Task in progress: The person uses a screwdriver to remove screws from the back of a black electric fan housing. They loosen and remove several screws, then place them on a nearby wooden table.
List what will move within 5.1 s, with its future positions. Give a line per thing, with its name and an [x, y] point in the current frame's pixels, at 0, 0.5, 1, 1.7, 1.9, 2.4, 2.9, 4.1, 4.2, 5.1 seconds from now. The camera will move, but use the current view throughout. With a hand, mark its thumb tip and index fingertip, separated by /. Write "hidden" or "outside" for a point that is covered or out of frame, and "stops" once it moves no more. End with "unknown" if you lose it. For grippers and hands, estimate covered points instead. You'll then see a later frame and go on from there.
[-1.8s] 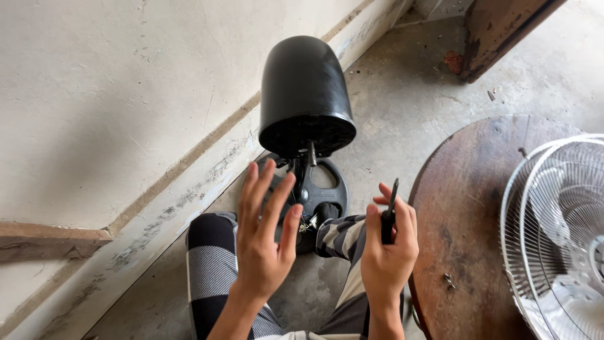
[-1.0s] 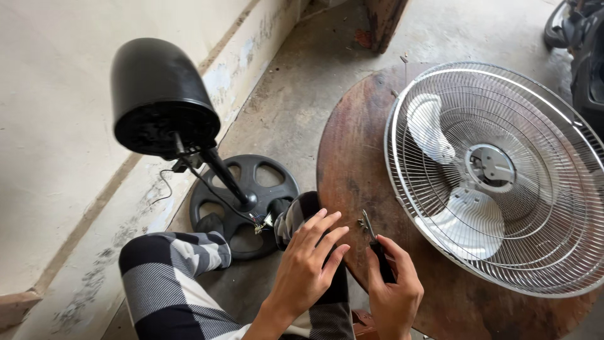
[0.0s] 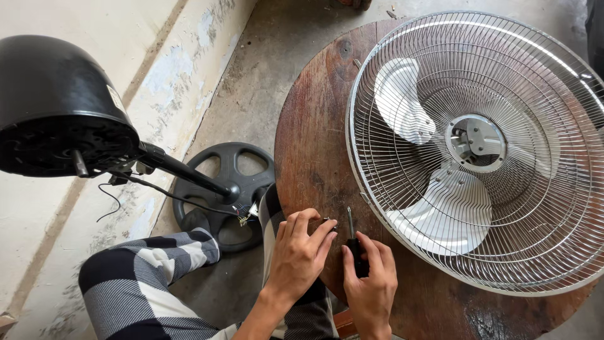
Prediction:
small metal screw: [335, 228] [336, 227] [328, 228] [325, 231] [326, 233] [272, 249] [196, 264] [165, 234] [164, 232] [155, 162]
left hand: [334, 237]/[332, 220] [335, 235]/[333, 224] [326, 235]/[324, 225] [324, 238]/[323, 225] [322, 239]/[321, 226] [269, 253]/[262, 241] [196, 269]/[177, 260] [111, 248]/[96, 243] [106, 244]/[91, 239] [127, 191]/[133, 185]
right hand: [346, 250]/[360, 233] [346, 249]/[361, 228] [345, 247]/[358, 229] [352, 245]/[361, 230] [352, 245]/[360, 230] [296, 258]/[298, 243] [205, 273]/[198, 254] [171, 241]/[168, 228] [170, 237]/[167, 224] [159, 169]/[157, 155]

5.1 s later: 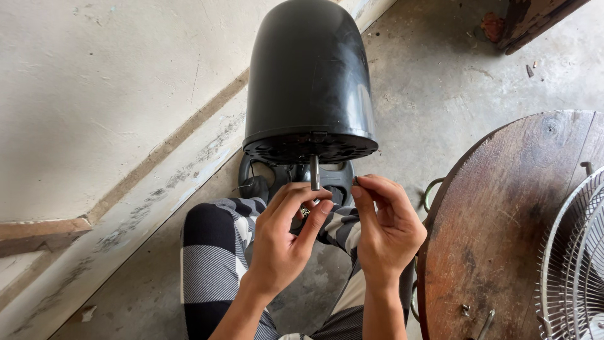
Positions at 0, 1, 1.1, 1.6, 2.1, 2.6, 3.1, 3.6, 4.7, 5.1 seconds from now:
small metal screw: [356, 181] [358, 161] stops
left hand: [329, 207]/[327, 197] [339, 188]/[347, 164] [341, 190]/[349, 164] stops
right hand: [356, 190]/[365, 176] [361, 171]/[371, 160] [360, 170]/[370, 159] [360, 169]/[368, 158] [363, 167]/[361, 161] [363, 169]/[370, 158] [366, 168]/[365, 161] [369, 168]/[362, 161] stops

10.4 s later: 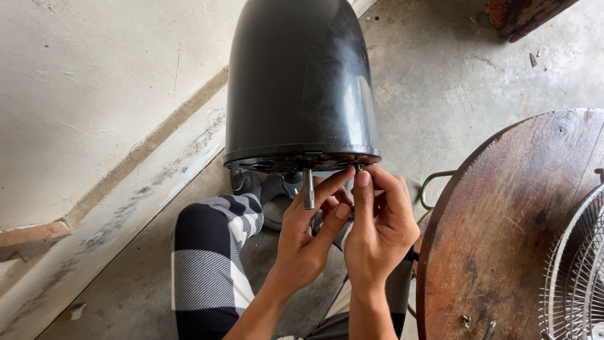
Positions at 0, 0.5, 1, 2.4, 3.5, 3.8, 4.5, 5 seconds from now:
right hand: [363, 177]/[362, 169] [361, 178]/[365, 171] [365, 177]/[367, 169] [364, 180]/[367, 170] [365, 184]/[365, 173] stops

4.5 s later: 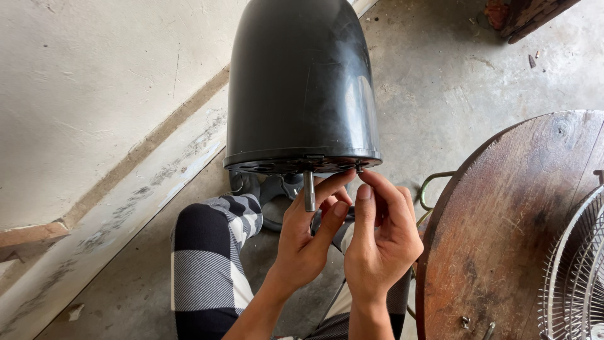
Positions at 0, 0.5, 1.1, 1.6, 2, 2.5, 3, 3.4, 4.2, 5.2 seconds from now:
black-handled screwdriver: [488, 332] [488, 332] [488, 332] [488, 332] [488, 332] [488, 332] outside outside outside [371, 245]
left hand: [346, 206]/[351, 172] [346, 207]/[350, 172] [345, 212]/[346, 177] [373, 281]/[381, 252] outside outside outside/[463, 339] outside outside [339, 232]/[391, 164]
right hand: [367, 186]/[369, 170] [365, 186]/[366, 172] [371, 192]/[372, 178] [406, 294]/[416, 280] outside outside outside outside outside/[410, 326] [365, 260]/[375, 240]

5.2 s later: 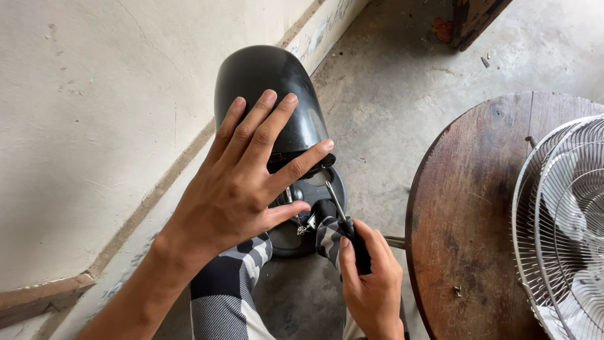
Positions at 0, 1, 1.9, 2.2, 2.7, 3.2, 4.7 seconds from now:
black-handled screwdriver: [347, 225] [345, 212] [339, 215] stops
left hand: [313, 213]/[333, 148] [313, 211]/[334, 149] [308, 219]/[325, 143] [310, 218]/[323, 144] [321, 224]/[323, 145] [316, 213]/[322, 143] [315, 213]/[324, 146]
right hand: [346, 239]/[351, 221] [343, 227]/[349, 210] [339, 227]/[338, 209] [342, 223]/[332, 210] [348, 219]/[324, 213] [337, 225]/[344, 214] [343, 221]/[324, 218]

